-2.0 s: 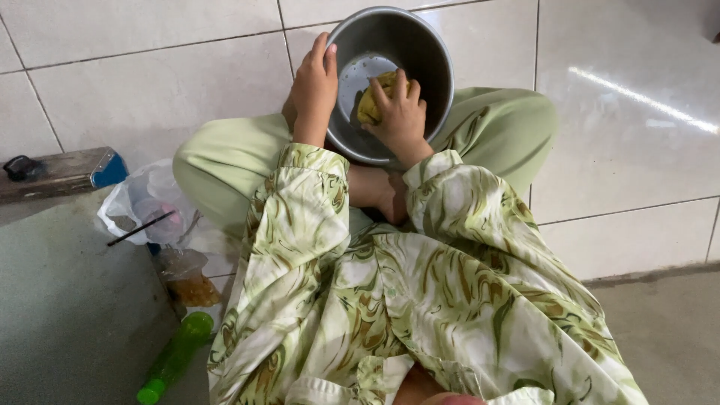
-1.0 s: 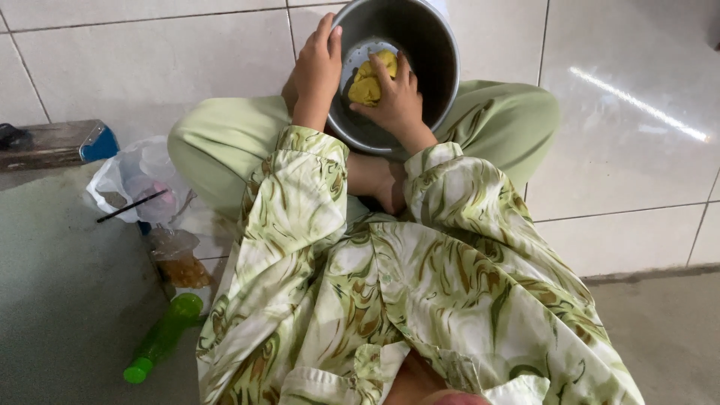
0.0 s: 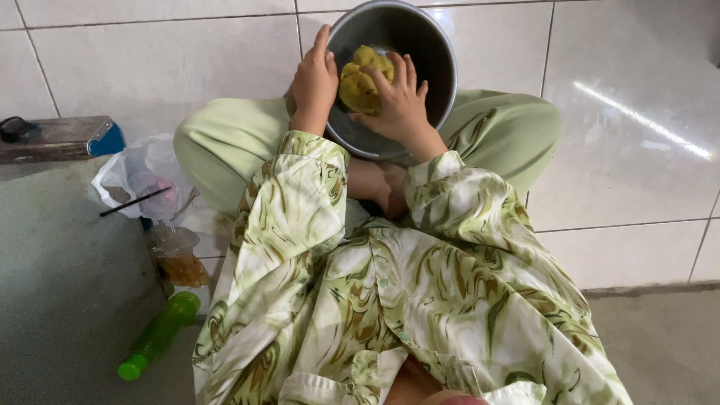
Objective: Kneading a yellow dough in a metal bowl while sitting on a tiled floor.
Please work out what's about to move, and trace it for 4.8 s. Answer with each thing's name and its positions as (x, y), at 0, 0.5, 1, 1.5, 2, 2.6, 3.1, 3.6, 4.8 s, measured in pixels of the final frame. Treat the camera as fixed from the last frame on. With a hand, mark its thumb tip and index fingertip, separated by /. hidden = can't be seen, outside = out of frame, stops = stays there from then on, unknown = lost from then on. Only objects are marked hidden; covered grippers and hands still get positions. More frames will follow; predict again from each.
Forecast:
yellow dough: (367, 80) (367, 67) (390, 89) (379, 76) (382, 67) (364, 100) (384, 73) (380, 83) (389, 80)
left hand: (328, 58)/(326, 25) (329, 56)/(326, 25) (331, 54)/(328, 23) (330, 54)/(329, 24) (339, 38)/(335, 12) (391, 89)/(394, 66) (386, 84)/(394, 56) (416, 86)/(410, 77) (395, 104)/(405, 54)
right hand: (355, 117)/(364, 68) (359, 85)/(371, 52) (383, 113)/(410, 61) (361, 80)/(380, 54) (388, 96)/(397, 75) (437, 64)/(444, 38) (440, 66)/(446, 41) stops

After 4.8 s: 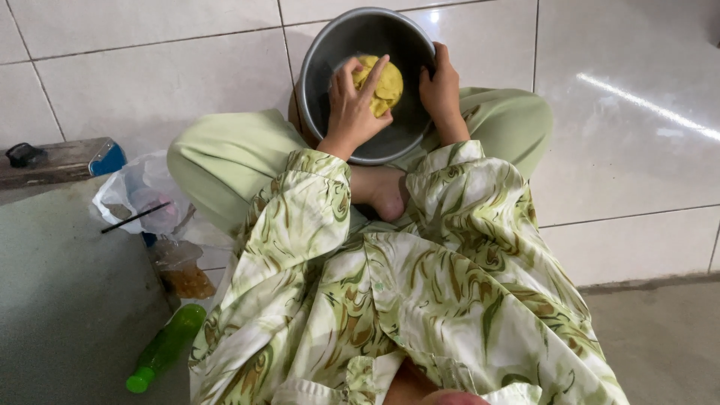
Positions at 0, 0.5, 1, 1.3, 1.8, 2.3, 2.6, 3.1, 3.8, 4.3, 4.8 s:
yellow dough: (374, 85) (370, 92) (383, 79) (374, 90) (378, 84) (373, 87) (368, 92) (367, 95) stops
left hand: (383, 109)/(387, 59) (392, 104)/(398, 67) (386, 97)/(390, 74) (394, 121)/(411, 81) (399, 91)/(408, 66) (371, 111)/(373, 79) (366, 73)/(363, 58) (357, 60)/(354, 65) (368, 80)/(357, 66) (360, 65)/(355, 64) (357, 70)/(363, 76)
right hand: (428, 72)/(431, 45) (430, 72)/(434, 43) (429, 72)/(432, 46) (429, 72)/(433, 43) (431, 70)/(436, 42) (433, 67)/(439, 33) (369, 67)/(370, 57) (376, 55)/(378, 59) (378, 68)/(386, 52) (377, 56)/(376, 70) (382, 67)/(382, 74)

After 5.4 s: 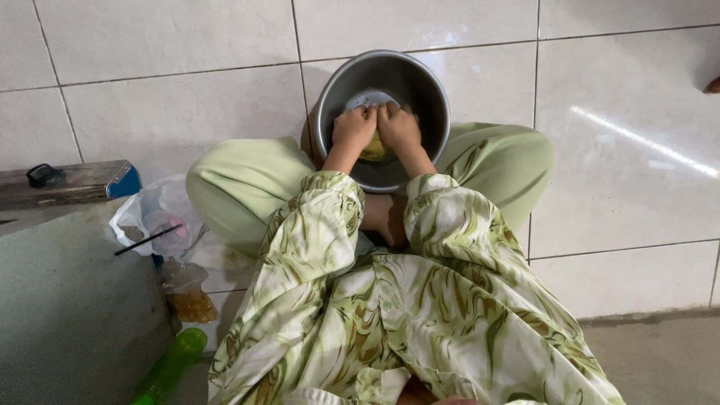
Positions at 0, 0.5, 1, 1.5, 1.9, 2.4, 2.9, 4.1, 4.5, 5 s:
left hand: (373, 107)/(369, 117) (374, 112)/(373, 124) (383, 110)/(379, 114) (379, 88)/(372, 110) (380, 94)/(374, 111) (375, 104)/(370, 109) (371, 93)/(368, 103) (331, 96)/(334, 78) stops
right hand: (378, 107)/(385, 110) (384, 114)/(389, 115) (388, 112)/(390, 101) (390, 97)/(389, 113) (389, 103)/(390, 116) (379, 109)/(385, 105) (387, 102)/(392, 107) (368, 130)/(381, 85) (359, 144)/(372, 123) (361, 104)/(371, 102)

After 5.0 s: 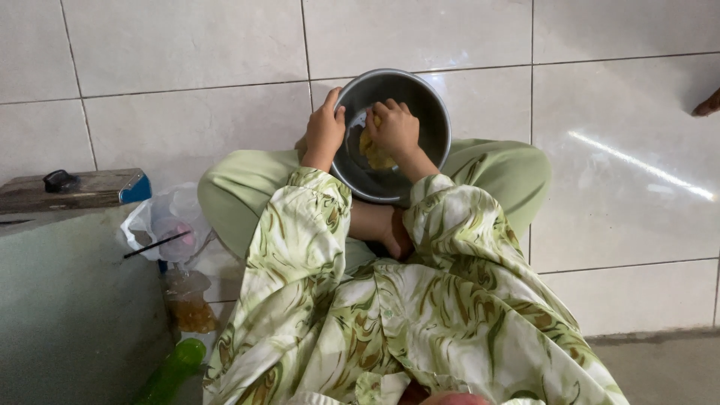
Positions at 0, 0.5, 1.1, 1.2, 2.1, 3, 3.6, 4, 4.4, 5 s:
yellow dough: (380, 144) (387, 147) (401, 139) (396, 141) (366, 143) (378, 131) (380, 127) (391, 123) (383, 140) (383, 125)
right hand: (369, 117)/(378, 115) (383, 141)/(390, 128) (364, 142)/(375, 128) (368, 141)/(376, 124) (347, 154)/(354, 124) (372, 150)/(365, 125) (361, 115)/(374, 97) (383, 123)/(403, 111) (381, 170)/(368, 128) (378, 126)/(388, 105)

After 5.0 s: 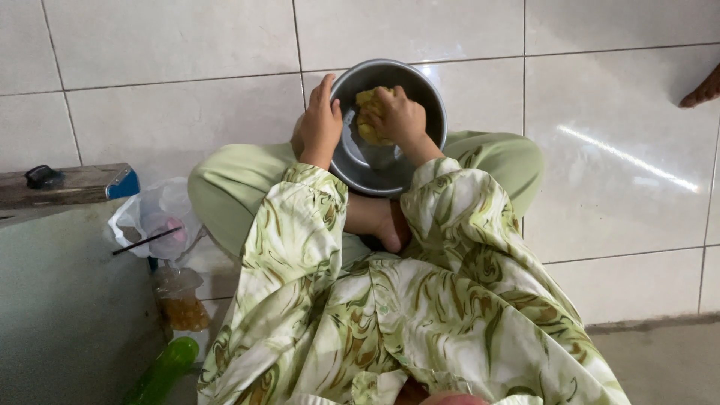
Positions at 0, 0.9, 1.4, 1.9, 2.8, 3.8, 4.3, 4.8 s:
yellow dough: (377, 116) (384, 144) (380, 139) (381, 129) (390, 142) (375, 143) (377, 156) (387, 128)
left hand: (336, 102)/(333, 75) (414, 137)/(391, 107) (392, 144)/(389, 114) (390, 154)/(397, 120) (385, 136)/(388, 116) (375, 150)/(385, 116) (387, 158)/(391, 135) (382, 135)/(385, 125)
right hand: (371, 117)/(381, 95) (422, 109)/(434, 87) stops

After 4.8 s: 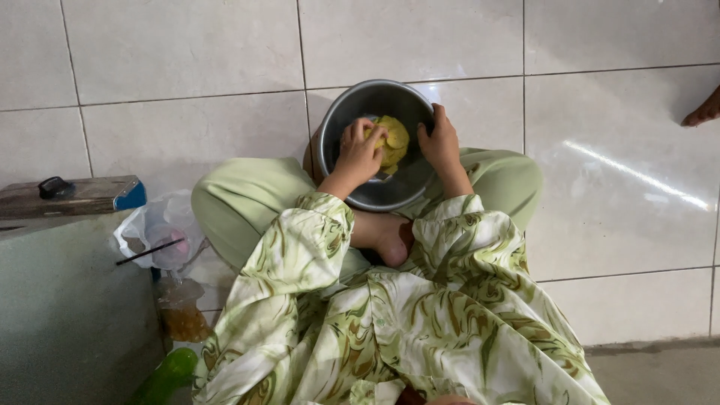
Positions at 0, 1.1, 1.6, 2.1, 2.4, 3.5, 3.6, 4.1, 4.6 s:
yellow dough: (385, 143) (378, 159) (385, 145) (383, 150) (382, 130) (379, 159) (378, 156) (371, 159) (367, 150)
left hand: (380, 150)/(383, 140) (377, 158)/(376, 127) (395, 163)/(381, 124) (390, 146)/(381, 125) (392, 152)/(374, 110) (385, 173)/(381, 135) (385, 177)/(383, 126) (337, 114)/(340, 87) (335, 111)/(338, 87)
right hand: (421, 125)/(430, 107) (421, 127)/(431, 108) (421, 125)/(430, 107) (422, 126)/(431, 109) (422, 126)/(433, 107) (422, 124)/(432, 105) (425, 124)/(434, 99) (377, 193)/(338, 169) (377, 172)/(357, 126)

